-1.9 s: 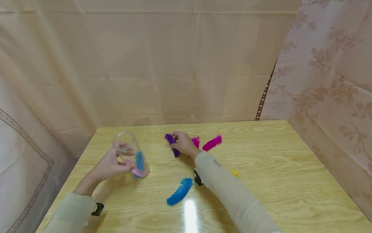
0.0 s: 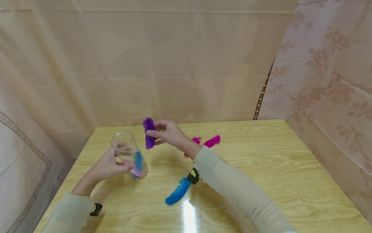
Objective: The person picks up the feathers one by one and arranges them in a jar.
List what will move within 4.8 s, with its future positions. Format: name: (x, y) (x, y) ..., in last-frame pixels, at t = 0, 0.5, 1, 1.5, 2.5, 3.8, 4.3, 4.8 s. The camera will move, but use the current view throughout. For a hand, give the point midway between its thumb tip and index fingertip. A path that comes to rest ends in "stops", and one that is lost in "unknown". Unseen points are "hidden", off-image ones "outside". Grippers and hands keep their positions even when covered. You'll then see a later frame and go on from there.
purple feather: (149, 133) (149, 133) (146, 130) (136, 126) (122, 126) (121, 128) (123, 133) (135, 161)
right hand: (148, 131) (146, 131) (143, 129) (133, 124) (120, 125) (119, 124) (116, 130) (115, 129)

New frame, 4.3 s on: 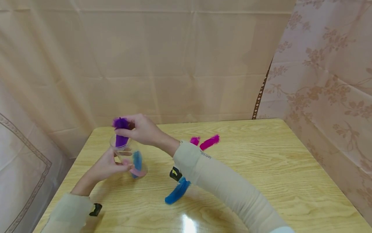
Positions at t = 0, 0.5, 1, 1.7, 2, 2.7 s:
purple feather: (122, 132) (134, 159) stops
right hand: (115, 130) (114, 129) (118, 126) (130, 131) (145, 138) (181, 160)

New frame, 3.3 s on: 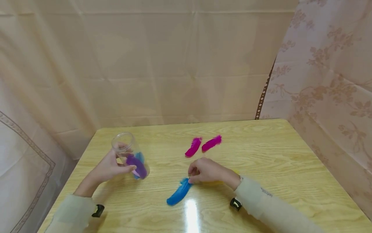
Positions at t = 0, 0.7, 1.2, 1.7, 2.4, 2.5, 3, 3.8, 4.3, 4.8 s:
blue feather: (180, 192) (180, 192) (180, 192) (180, 192) (181, 192) (182, 191) (190, 188) (190, 180) stops
right hand: (190, 178) (189, 181) (188, 182) (188, 182) (189, 180) (189, 179) (189, 174) (184, 167) (184, 168) (183, 169)

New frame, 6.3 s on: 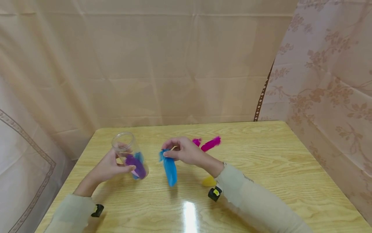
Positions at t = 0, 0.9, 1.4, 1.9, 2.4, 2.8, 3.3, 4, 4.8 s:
blue feather: (170, 168) (157, 158) (151, 154) (149, 153) (138, 144) (132, 132) (125, 126) (123, 133) (126, 138)
right hand: (164, 153) (152, 142) (147, 138) (143, 138) (132, 129) (128, 117) (118, 112) (113, 121) (115, 125)

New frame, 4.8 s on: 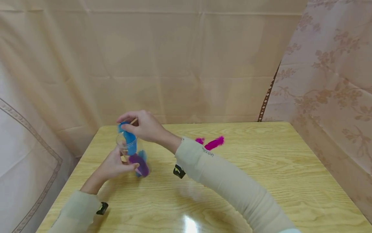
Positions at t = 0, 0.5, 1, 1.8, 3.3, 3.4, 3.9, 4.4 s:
blue feather: (130, 138) (128, 139) (128, 139) (128, 142) (143, 164) stops
right hand: (120, 125) (121, 127) (120, 127) (120, 130) (118, 132) (119, 132) (126, 130) (148, 143)

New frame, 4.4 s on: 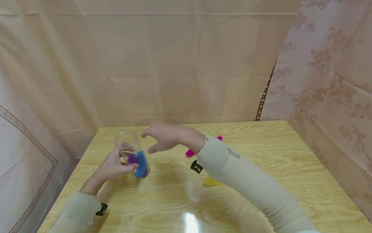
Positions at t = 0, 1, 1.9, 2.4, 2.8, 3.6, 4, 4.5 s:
yellow feather: (213, 181) (213, 181) (223, 179) stops
right hand: (145, 144) (212, 156) (236, 178) (236, 177) (235, 177) (235, 175) (235, 174) (233, 173)

